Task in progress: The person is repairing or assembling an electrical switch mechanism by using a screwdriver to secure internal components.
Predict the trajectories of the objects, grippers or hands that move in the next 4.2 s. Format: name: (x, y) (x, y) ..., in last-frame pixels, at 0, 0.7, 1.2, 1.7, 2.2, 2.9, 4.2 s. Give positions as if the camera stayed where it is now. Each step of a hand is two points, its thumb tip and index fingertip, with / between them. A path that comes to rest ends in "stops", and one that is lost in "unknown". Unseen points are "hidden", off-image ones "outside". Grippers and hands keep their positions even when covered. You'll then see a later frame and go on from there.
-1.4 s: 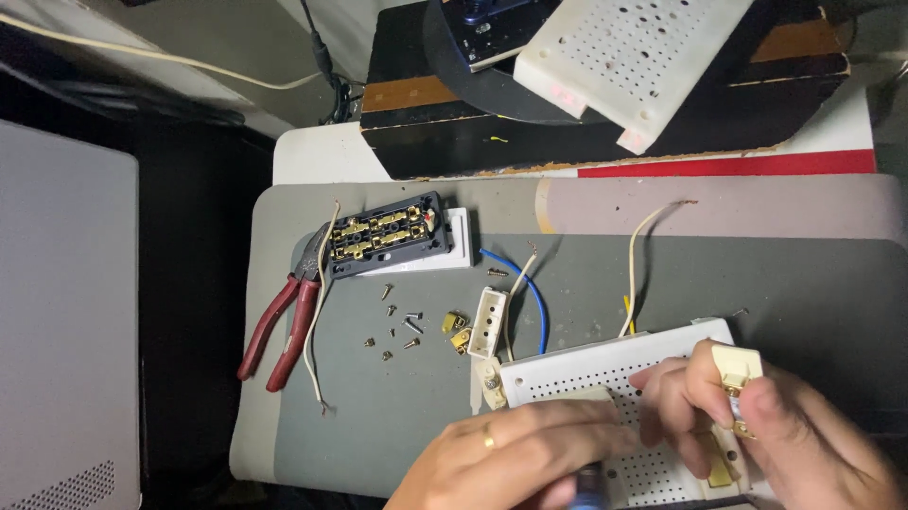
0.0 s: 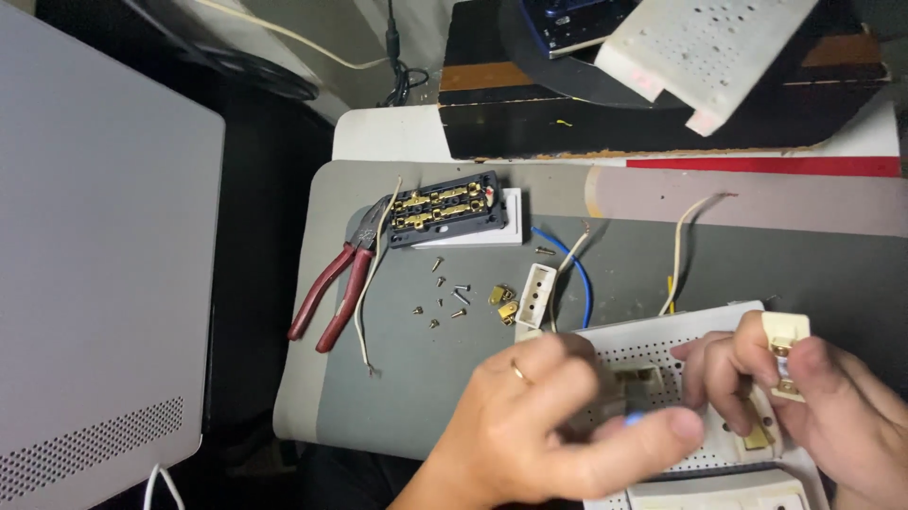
blue-handled screwdriver: (634, 411) (606, 388) (609, 400) (628, 410) (649, 421) (640, 414) (630, 438)
left hand: (649, 397)/(707, 423) (606, 404)/(579, 378) (633, 430)/(638, 401) (653, 443)/(680, 420) (663, 431)/(711, 417) (645, 414)/(706, 412) (669, 450)/(659, 391)

